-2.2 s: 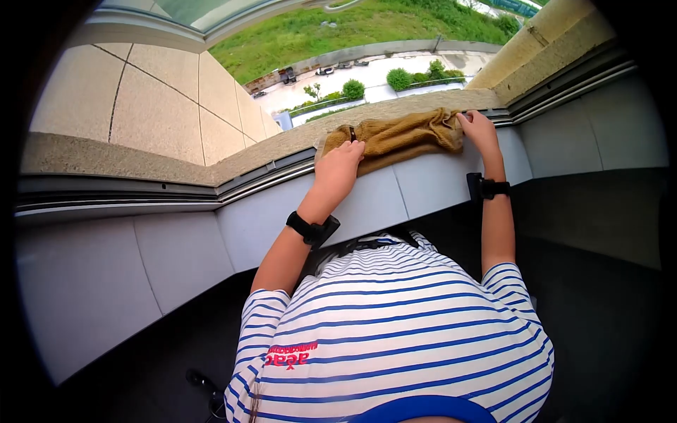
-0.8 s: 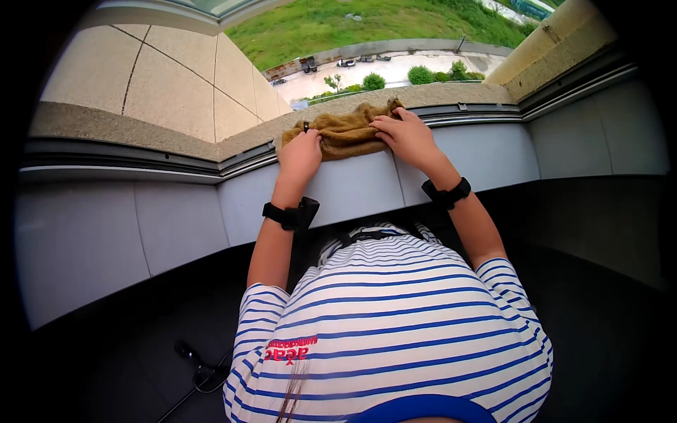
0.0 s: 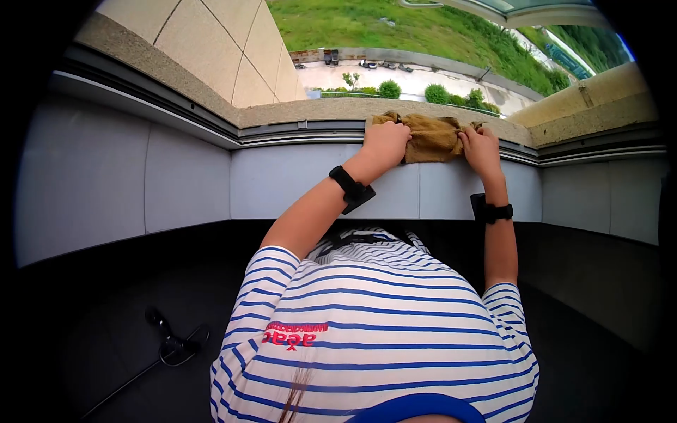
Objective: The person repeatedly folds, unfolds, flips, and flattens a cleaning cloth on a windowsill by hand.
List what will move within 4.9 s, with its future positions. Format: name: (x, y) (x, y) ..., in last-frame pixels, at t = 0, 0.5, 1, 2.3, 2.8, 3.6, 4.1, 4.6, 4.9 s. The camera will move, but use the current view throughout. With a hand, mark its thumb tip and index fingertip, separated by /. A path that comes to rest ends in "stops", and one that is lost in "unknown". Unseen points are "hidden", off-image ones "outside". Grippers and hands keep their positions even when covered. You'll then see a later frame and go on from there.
brown cleaning cloth: (427, 137) (353, 132) (273, 131) (381, 141) (383, 145) (381, 146) (381, 144) (397, 174) (420, 188)
left hand: (408, 138)/(401, 139) (335, 131)/(336, 125) (254, 138)/(255, 119) (335, 146)/(345, 133) (358, 170)/(353, 135) unknown
right hand: (459, 133)/(465, 135) (369, 123)/(377, 125) (279, 132)/(282, 128) (422, 149)/(424, 140) (389, 172)/(407, 136) (388, 171)/(406, 133) (395, 167)/(403, 135) (425, 201)/(421, 185) (455, 207)/(452, 201)

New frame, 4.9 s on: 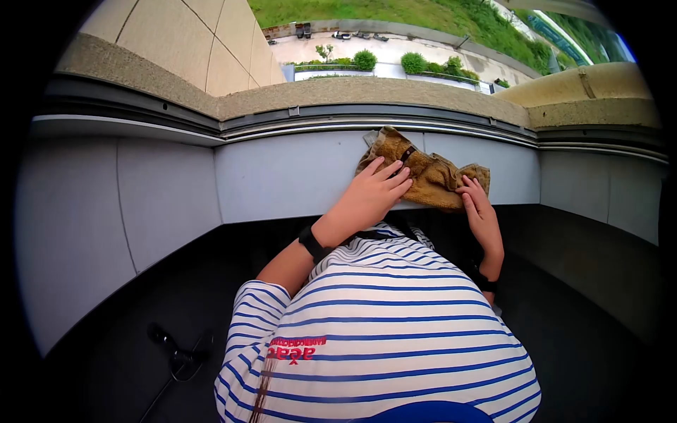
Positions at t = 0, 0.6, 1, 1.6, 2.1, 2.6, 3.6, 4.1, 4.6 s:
brown cleaning cloth: (426, 177) (307, 165) (271, 172) (352, 165) (362, 168) (364, 167) (443, 134) (398, 178) (405, 160)
left hand: (395, 197)/(409, 179) (282, 188)/(283, 166) (248, 192)/(243, 170) (313, 209)/(331, 181) (290, 219)/(294, 208) (293, 215)/(295, 204) (285, 154)/(303, 141) (314, 218)/(316, 213) (330, 152)/(331, 137)
right hand: (462, 196)/(458, 188) (319, 193)/(329, 158) (290, 205)/(282, 173) (411, 185)/(409, 162) (445, 196)/(447, 182) (442, 203)/(442, 193) (534, 159)/(538, 153) (477, 216)/(477, 211) (475, 155)/(483, 152)

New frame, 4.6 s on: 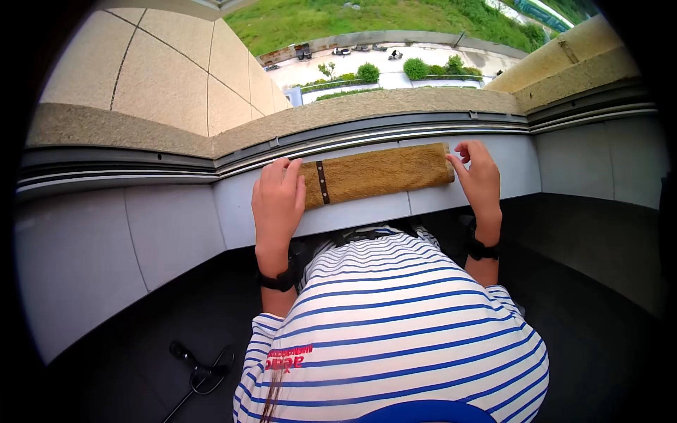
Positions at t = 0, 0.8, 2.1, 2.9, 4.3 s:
brown cleaning cloth: (372, 172) (369, 173) (448, 156) (475, 156) (348, 184)
left hand: (300, 177)/(298, 163) (354, 175)/(339, 183) (440, 158)/(428, 165) (469, 152)/(457, 155) (325, 181)/(324, 197)
right hand: (450, 154)/(459, 149) (404, 152)/(378, 158) (487, 142)/(457, 144) (517, 153)/(487, 143) (372, 165)/(365, 159)

